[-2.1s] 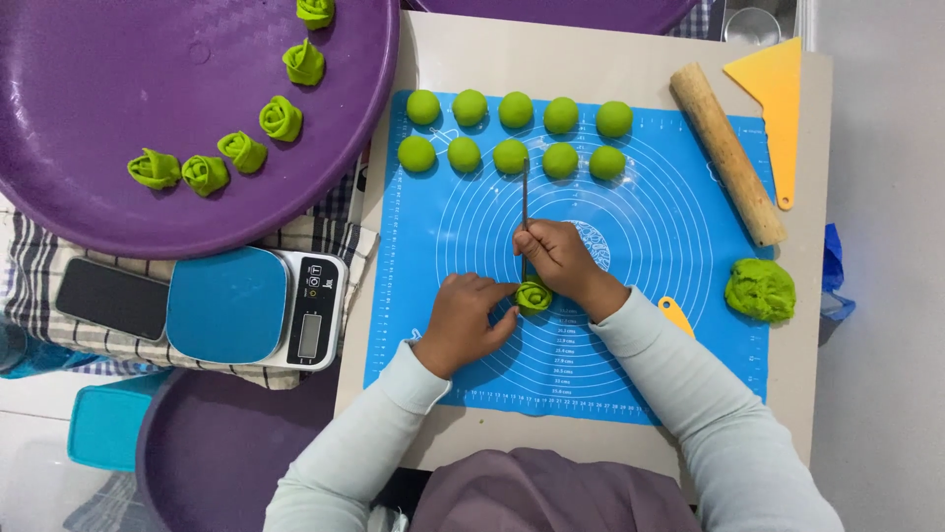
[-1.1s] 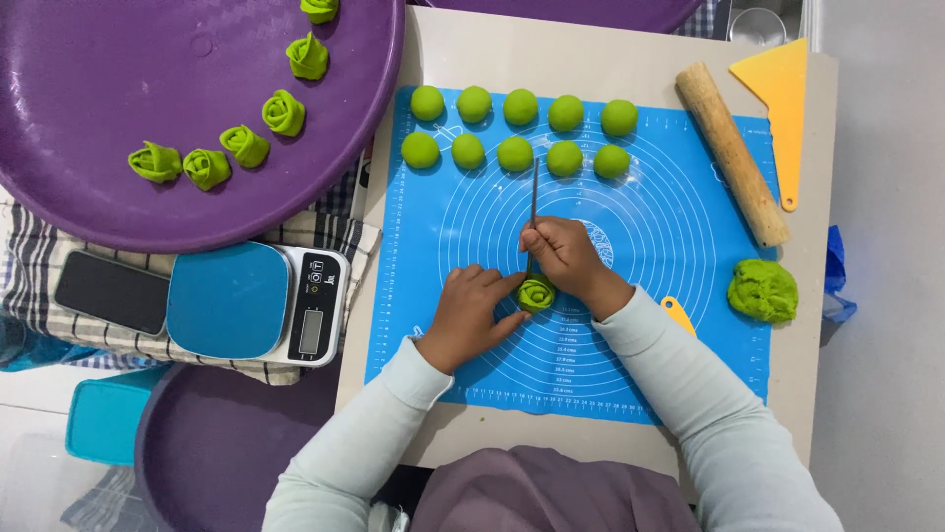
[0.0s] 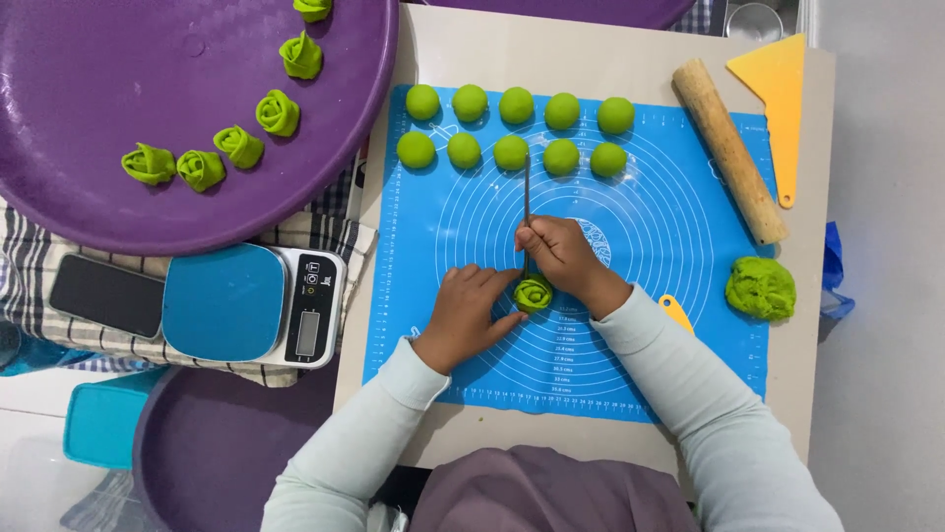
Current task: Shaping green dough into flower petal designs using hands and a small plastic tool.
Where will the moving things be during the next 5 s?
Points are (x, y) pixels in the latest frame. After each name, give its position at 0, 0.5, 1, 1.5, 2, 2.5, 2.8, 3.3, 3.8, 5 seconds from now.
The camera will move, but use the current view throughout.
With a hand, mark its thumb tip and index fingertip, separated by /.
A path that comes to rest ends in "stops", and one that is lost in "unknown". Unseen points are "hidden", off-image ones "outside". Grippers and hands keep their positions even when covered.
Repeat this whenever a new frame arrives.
thin metal stick: (527, 214) (532, 219) (538, 217) (529, 217) (538, 216) (537, 211) (539, 209) (563, 197) (558, 194) (533, 210)
left hand: (523, 313)/(519, 276) (523, 313)/(520, 275) (523, 313)/(520, 277) (523, 313)/(521, 280) (523, 312)/(521, 280) (524, 315)/(521, 281) (515, 308)/(521, 279) (503, 290)/(524, 281) (511, 286)/(520, 281) (508, 301)/(522, 282)
right hand: (519, 221)/(517, 250) (520, 225)/(520, 254) (529, 219)/(522, 250) (520, 222)/(523, 252) (528, 217)/(521, 245) (527, 215)/(525, 243) (530, 210)/(526, 239) (557, 197)/(541, 226) (550, 197)/(536, 226) (523, 213)/(529, 244)

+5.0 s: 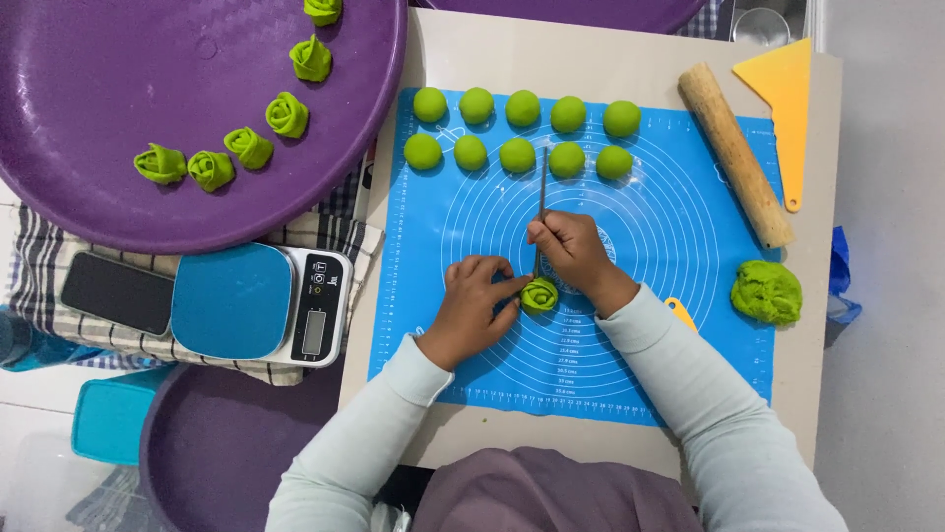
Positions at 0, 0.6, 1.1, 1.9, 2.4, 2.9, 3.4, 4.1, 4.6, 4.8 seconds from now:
green dough rose: (539, 296) (538, 299) (535, 296) (536, 295) (534, 296) (533, 296) (529, 299) (512, 283) (505, 277) (504, 281)
thin metal stick: (540, 211) (593, 189) (676, 264) stops
small yellow plastic scraper: (681, 315) (681, 315) (681, 315) (663, 328) (649, 265) (591, 252) (575, 264) (582, 256) stops
left hand: (514, 303)/(528, 283) (527, 323)/(532, 282) (530, 324)/(538, 275) (533, 323)/(537, 278) (533, 320)/(536, 279) (528, 319)/(536, 278) (525, 322)/(534, 280) (529, 299)/(506, 272) (517, 297)/(503, 262) (520, 300)/(496, 262)
right hand: (530, 215)/(536, 245) (579, 200)/(583, 233) (671, 285)/(691, 256) (663, 364)/(678, 330) (641, 285)/(648, 272) (583, 268)/(593, 257) (560, 288)/(567, 271) (572, 269)/(587, 262) (580, 266)/(590, 246) (581, 267)/(591, 247)

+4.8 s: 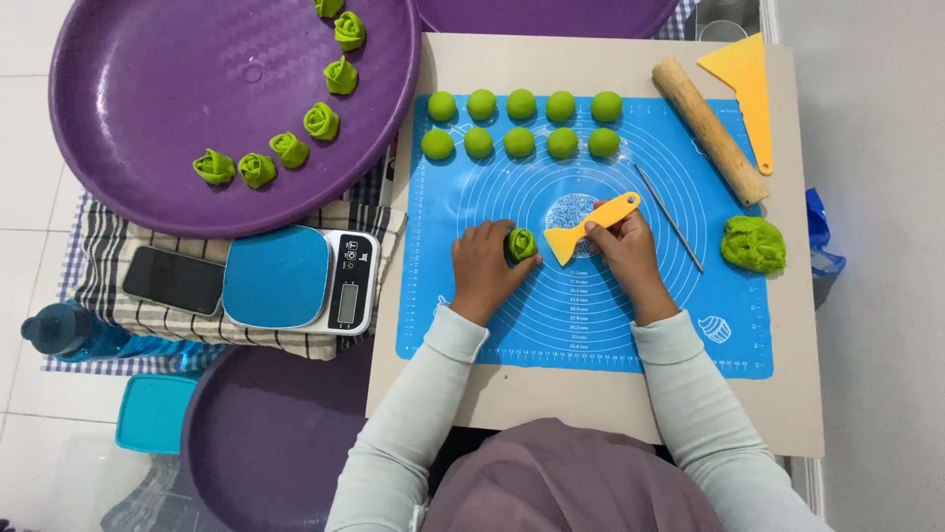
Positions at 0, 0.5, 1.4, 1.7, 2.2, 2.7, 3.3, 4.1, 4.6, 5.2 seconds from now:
left hand: (535, 260)/(512, 228) (538, 261)/(507, 228) (531, 261)/(510, 231) (537, 256)/(507, 231) (522, 264)/(516, 230) stops
right hand: (587, 223)/(594, 207) (588, 223)/(594, 210) (577, 228)/(580, 220) (586, 224)/(589, 210) (570, 233)/(577, 219) (582, 228)/(585, 217) (591, 228)/(593, 216) (586, 228)/(588, 216) (595, 222)/(599, 211) (602, 220)/(623, 197)

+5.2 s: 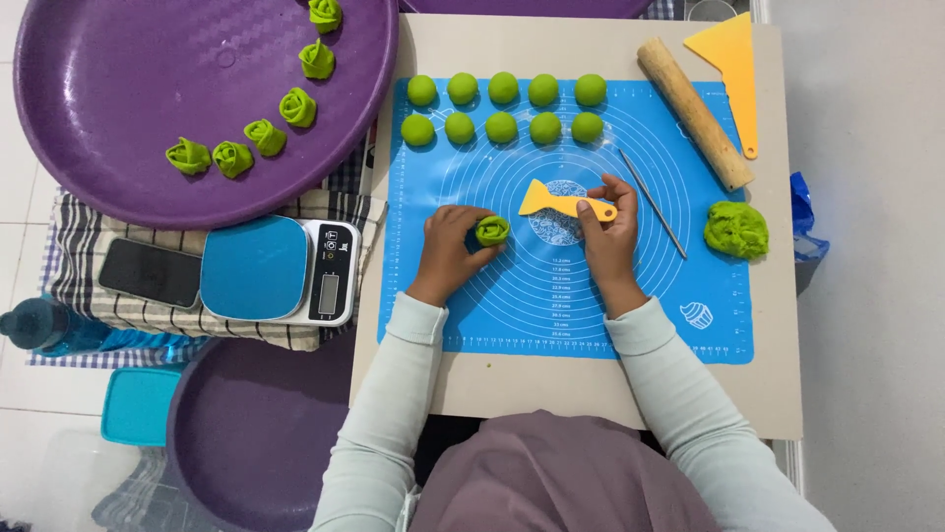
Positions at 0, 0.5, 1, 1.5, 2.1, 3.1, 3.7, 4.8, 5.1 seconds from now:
green dough rose: (492, 229) (487, 222) (494, 221) (473, 227) (15, 64) (33, 90) (32, 193) stops
green dough ball: (418, 130) (418, 130) (418, 130) (418, 130) (418, 130) (418, 130) (424, 118) (546, 221) (539, 223)
left hand: (501, 249)/(495, 216) (495, 244)/(482, 212) (492, 244)/(485, 210) (492, 244)/(482, 212) (219, 106)/(185, 79) (140, 125)/(93, 90) (424, 142)/(437, 110) (435, 166)/(414, 160) (226, 216)/(186, 209)
right hand: (583, 203)/(604, 179) (578, 206)/(597, 185) (574, 206)/(576, 199) (570, 209)/(569, 205) (563, 205)/(564, 197) (561, 204)/(566, 191) (561, 207)/(562, 195) (532, 233)/(536, 199) (529, 227)/(531, 201)

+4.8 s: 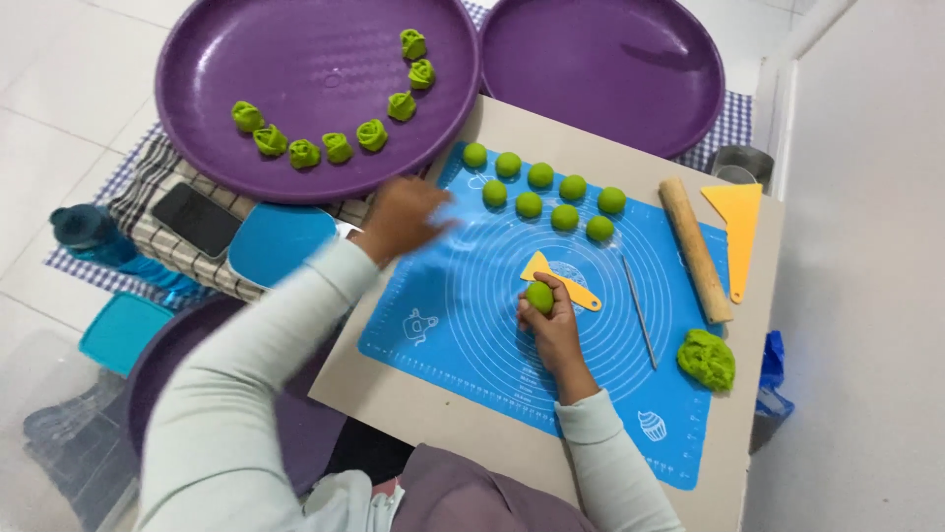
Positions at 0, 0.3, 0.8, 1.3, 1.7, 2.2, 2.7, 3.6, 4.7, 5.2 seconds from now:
green dough ball: (539, 297) (532, 297) (532, 296) (530, 297) (532, 296) (529, 297) (530, 298) (547, 313) stops
large round purple tray: (319, 81) (321, 82) (303, 85) (307, 83) (314, 84) (332, 94) (344, 97) (355, 106) stops
green dough rose: (412, 44) (412, 44) (412, 44) (412, 44) (412, 44) (412, 44) (412, 44) (270, 72) (273, 73) (268, 81)
left hand: (461, 219)/(446, 208) (277, 200)/(249, 184) (371, 194)/(338, 200) (280, 210)/(261, 188) (344, 202)/(322, 197) (367, 216)/(349, 200) (337, 229)/(306, 213) (296, 86)/(239, 46) (287, 88)/(270, 66) (294, 91)/(248, 66)
right hand: (522, 302)/(536, 275) (521, 296)/(531, 275) (520, 294)/(529, 274) (518, 296)/(527, 275) (519, 296)/(526, 275) (519, 295)/(527, 276) (517, 295)/(524, 275) (533, 312)/(544, 292) stops

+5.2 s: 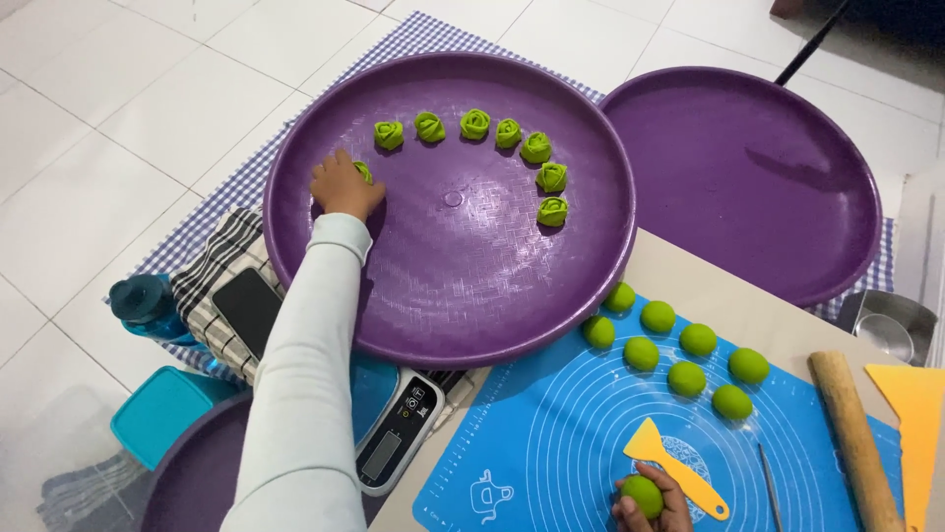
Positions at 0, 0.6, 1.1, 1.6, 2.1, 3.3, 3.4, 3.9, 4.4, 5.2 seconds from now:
green dough ball: (641, 497) (658, 496) (650, 506) (642, 517) (646, 518) (658, 514) (663, 528) (647, 517) (643, 522) outside
green dough rose: (360, 174) (355, 203) stops
left hand: (384, 184)/(342, 155) (585, 397)/(596, 346) (713, 515)/outside (635, 460)/(648, 485) (641, 446)/(639, 495) (654, 475)/(660, 493) (677, 488)/(676, 501) (637, 447)/(638, 490) (655, 464)/(645, 497) (668, 487)/(655, 528)
right hand: (621, 494)/(637, 468) (671, 501)/(681, 455) outside/(683, 528) (629, 528)/(632, 527) outside (653, 522)/outside (657, 529)/outside outside outside outside

